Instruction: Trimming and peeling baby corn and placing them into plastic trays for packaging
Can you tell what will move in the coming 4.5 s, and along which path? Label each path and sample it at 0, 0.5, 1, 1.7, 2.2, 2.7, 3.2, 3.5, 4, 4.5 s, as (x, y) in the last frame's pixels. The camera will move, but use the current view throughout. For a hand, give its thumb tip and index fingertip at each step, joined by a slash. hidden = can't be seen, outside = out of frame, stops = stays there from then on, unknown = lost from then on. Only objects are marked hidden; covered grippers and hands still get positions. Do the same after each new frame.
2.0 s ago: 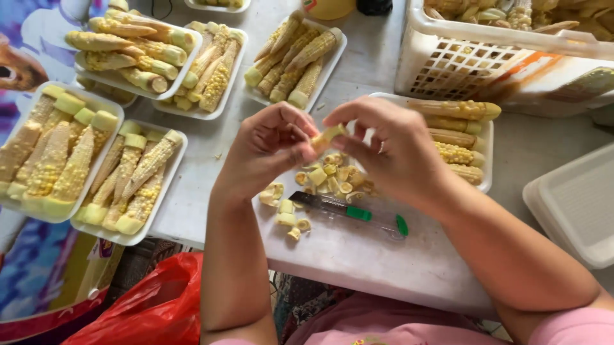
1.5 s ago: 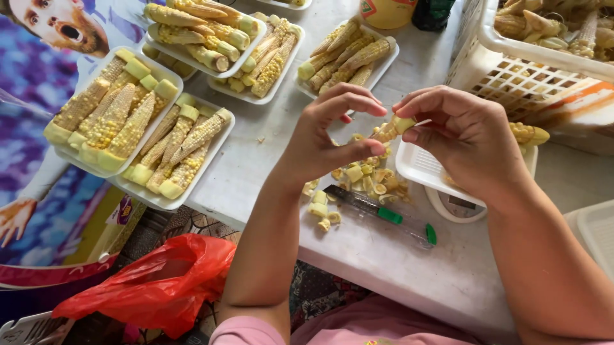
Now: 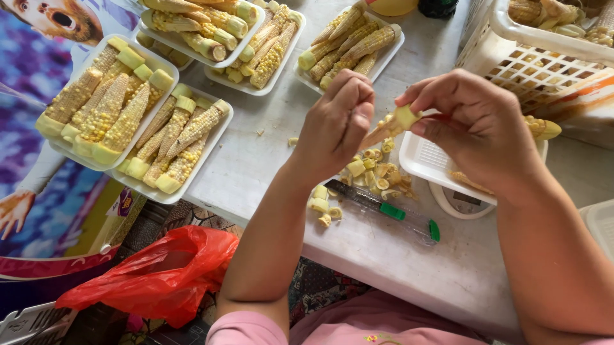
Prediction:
slender baby corn with a green husk base: (389, 127) (394, 125) (391, 137) (400, 129) (398, 137) (425, 126) (485, 104) hidden hidden hidden
left hand: (363, 105)/(367, 112) (390, 118)/(388, 109) (351, 103)/(351, 115) (393, 124)/(386, 121) (400, 121)/(392, 122) (366, 99)/(360, 77) (359, 87)/(361, 100) (365, 87)/(362, 73) (392, 125)/(382, 124) (378, 115)/(372, 124)
right hand: (412, 125)/(418, 113) (414, 128)/(423, 113) (424, 130)/(434, 114) (434, 116)/(445, 95) (416, 119)/(430, 101) (452, 99)/(465, 82) (475, 92)/(475, 75) (436, 116)/(424, 106) (416, 119)/(410, 119) (409, 92)/(420, 96)

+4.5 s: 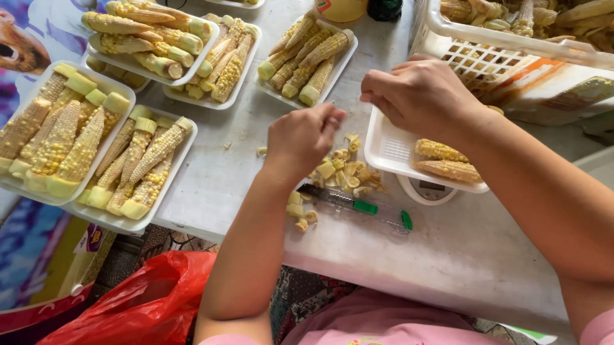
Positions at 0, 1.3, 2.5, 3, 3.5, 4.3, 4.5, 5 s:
plump baby corn with bumpy yellow kernels: hidden hidden outside outside outside (322, 91) (274, 164) (306, 187)
right hand: (364, 91)/(374, 93) outside outside outside outside (366, 111)/(388, 123) (304, 184)/(320, 189) (319, 183)/(313, 164)

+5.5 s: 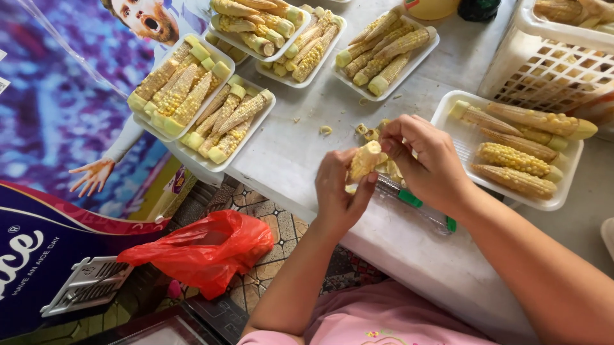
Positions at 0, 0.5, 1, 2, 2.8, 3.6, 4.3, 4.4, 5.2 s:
plump baby corn with bumpy yellow kernels: (365, 162) (363, 157) (357, 163) (358, 160) (355, 158) (350, 155) (352, 156) (355, 155) (366, 163)
left hand: (373, 175)/(361, 158) (363, 164)/(357, 146) (362, 169)/(359, 151) (356, 163)/(356, 150) (364, 164)/(351, 148) (345, 166)/(354, 152) (361, 166)/(348, 147) (362, 164)/(349, 147) (360, 166)/(363, 153)
right hand: (381, 137)/(381, 140) (368, 159)/(367, 135) (366, 155)/(373, 160) (398, 132)/(395, 130) (385, 150)/(383, 142) (383, 154)/(382, 154) (397, 134)/(394, 148) (396, 149)/(395, 151) (394, 140)/(403, 146)

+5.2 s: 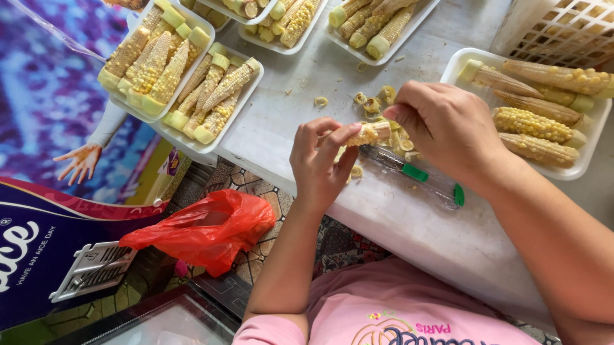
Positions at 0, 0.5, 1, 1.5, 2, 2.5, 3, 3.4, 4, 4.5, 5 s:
left hand: (357, 138)/(359, 124) (372, 148)/(350, 122) (376, 156)/(357, 132) (370, 151)/(351, 130) (368, 150)/(352, 134) (364, 147)/(350, 133) (358, 140)/(345, 128) (358, 141)/(344, 128) (360, 142)/(346, 128) (362, 147)/(348, 133) (354, 145)/(353, 140)
right hand: (394, 107)/(404, 113) (390, 103)/(397, 109) (374, 123)/(378, 129) (375, 121)/(381, 115) (411, 91)/(409, 98) (378, 119)/(377, 118) (399, 117)/(401, 116) (403, 109)/(407, 118) (383, 111)/(382, 106) (399, 99)/(413, 110) (383, 117)/(377, 108)

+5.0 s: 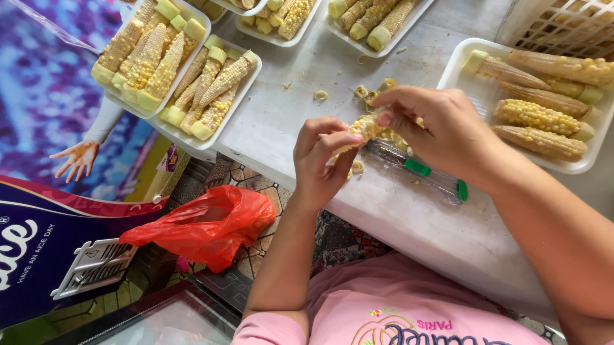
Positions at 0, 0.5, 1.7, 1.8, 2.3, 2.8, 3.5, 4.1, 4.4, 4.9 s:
plump baby corn with bumpy yellow kernels: (363, 128) (358, 125) (356, 133) (359, 134) (366, 131) (365, 136) (377, 122) (386, 95) (380, 105) (362, 105)
left hand: (355, 140)/(354, 135) (357, 140)/(349, 119) (363, 144)/(353, 122) (366, 146)/(354, 123) (364, 140)/(356, 126) (366, 145)/(353, 126) (358, 136)/(356, 131) (350, 135)/(337, 114) (346, 132)/(347, 129) (345, 134)/(346, 123)
right hand: (384, 111)/(378, 101) (403, 87)/(404, 90) (377, 119)/(382, 121) (380, 113)/(383, 123) (425, 82)/(430, 81) (392, 121)/(385, 115) (396, 102)/(393, 103) (422, 79)/(417, 78) (416, 87)/(414, 83) (397, 104)/(401, 94)

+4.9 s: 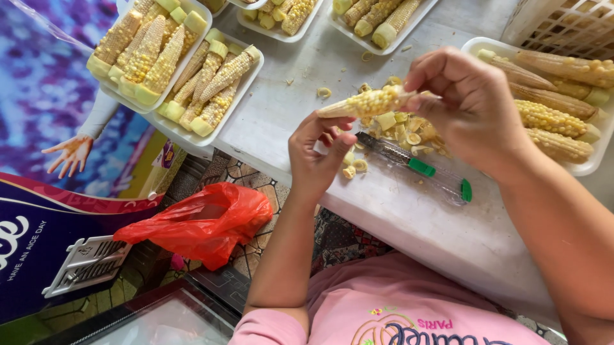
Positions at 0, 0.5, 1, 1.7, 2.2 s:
plump baby corn with bumpy yellow kernels: (369, 103) (400, 79) (586, 39) (526, 61) (505, 80)
left hand: (351, 132)/(351, 121) (335, 123)/(345, 113) (353, 123)/(344, 111) (349, 123)/(349, 119) (336, 126)/(348, 139)
right hand: (405, 102)/(410, 92) (442, 76)/(453, 68) outside (518, 47)/(514, 35) (538, 40)/(524, 30)

